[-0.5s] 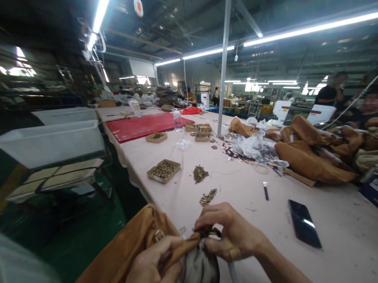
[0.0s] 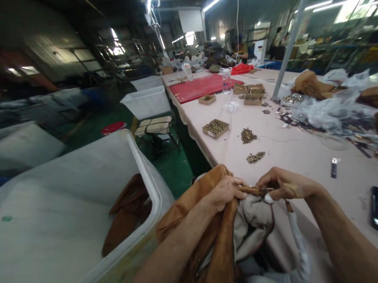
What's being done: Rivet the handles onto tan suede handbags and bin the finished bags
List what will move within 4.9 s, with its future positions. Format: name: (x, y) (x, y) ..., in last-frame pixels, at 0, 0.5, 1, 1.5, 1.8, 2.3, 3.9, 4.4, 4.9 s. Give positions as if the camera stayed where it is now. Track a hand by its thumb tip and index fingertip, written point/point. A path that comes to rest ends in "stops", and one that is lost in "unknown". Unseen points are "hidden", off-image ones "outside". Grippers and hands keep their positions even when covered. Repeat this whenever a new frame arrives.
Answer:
tan suede handbag with white-wrapped handle: (217, 224) (207, 232) (203, 224) (201, 217) (199, 213) (194, 207) (203, 169) stops
left hand: (247, 199)/(252, 192) (228, 197)/(235, 196) (220, 186)/(229, 183) (237, 193)/(237, 182) (232, 194)/(236, 186) (233, 182)/(233, 187) (231, 175)/(231, 182) unknown
right hand: (271, 201)/(264, 202) (257, 200)/(253, 200) (250, 197)/(245, 191) (246, 191)/(240, 186) (246, 185)/(241, 180) (244, 170)/(245, 169) (237, 142)/(239, 140) (239, 139)/(242, 137) unknown

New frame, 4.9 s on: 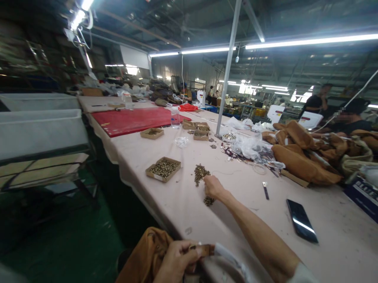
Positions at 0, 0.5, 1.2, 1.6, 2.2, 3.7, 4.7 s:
tan suede handbag with white-wrapped handle: (152, 258) outside outside outside outside (165, 251) outside
small brass rivet post: hidden (219, 244) (215, 259) (217, 261) hidden hidden hidden
left hand: (204, 251)/(202, 261) (207, 269)/(209, 267) (212, 271)/(213, 267) (214, 272)/(215, 270) (215, 278)/(218, 275) (212, 257)/(210, 253) (212, 282)/(212, 278)

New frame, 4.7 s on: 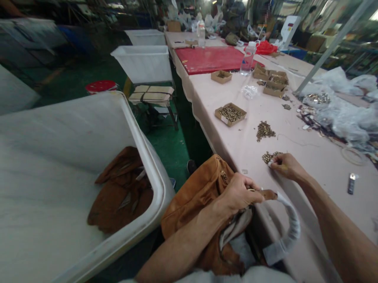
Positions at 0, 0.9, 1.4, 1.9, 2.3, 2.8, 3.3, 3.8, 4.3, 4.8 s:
tan suede handbag with white-wrapped handle: (204, 211) (205, 209) (207, 210) (209, 214) (211, 216) (237, 244) (211, 235) outside hidden (247, 253)
small brass rivet cap: (270, 164) (270, 193) hidden hidden hidden hidden hidden hidden hidden hidden
left hand: (266, 200)/(263, 197) (270, 203)/(269, 202) (272, 206)/(273, 207) (283, 212)/(273, 195) (281, 209)/(272, 193) (288, 127)/(260, 120) unknown
right hand: (273, 164)/(274, 167) (279, 200)/(275, 201) (275, 207)/(279, 204) (280, 202)/(275, 198) (284, 202)/(273, 194) (281, 225)/(267, 207) (348, 207)/(323, 197) (346, 244)/(316, 222) outside (271, 223)/(266, 229)

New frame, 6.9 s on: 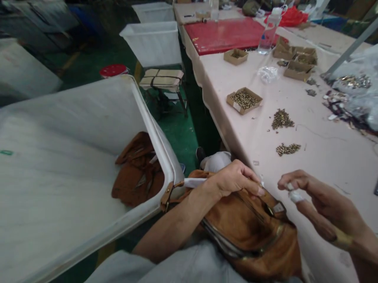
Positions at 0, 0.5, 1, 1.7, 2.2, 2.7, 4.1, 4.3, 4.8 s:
tan suede handbag with white-wrapped handle: (245, 228) (244, 238) (245, 238) (249, 240) (254, 245) (265, 268) (258, 264) (260, 272) (253, 278)
left hand: (270, 196)/(266, 189) (276, 204)/(268, 196) (277, 208)/(270, 198) (278, 210)/(273, 203) (278, 210)/(274, 203) (275, 227)/(270, 219) (254, 243)/(254, 237) (259, 252)/(265, 253) (256, 259)/(252, 253)

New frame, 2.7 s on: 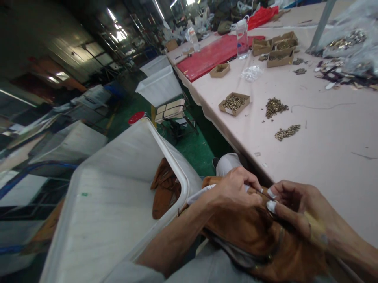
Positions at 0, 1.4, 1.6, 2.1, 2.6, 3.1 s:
tan suede handbag with white-wrapped handle: (257, 236) (251, 233) (251, 238) (251, 248) (250, 249) (249, 255)
left hand: (263, 202)/(262, 198) (247, 219)/(249, 215) (251, 224)/(257, 224) (251, 232)/(251, 229) (246, 236)/(244, 228) (241, 242)/(244, 234)
right hand: (269, 208)/(271, 205) (268, 222)/(261, 214) (266, 226)/(259, 222) (262, 233)/(260, 230) (261, 233)/(256, 227) (258, 239)/(255, 236)

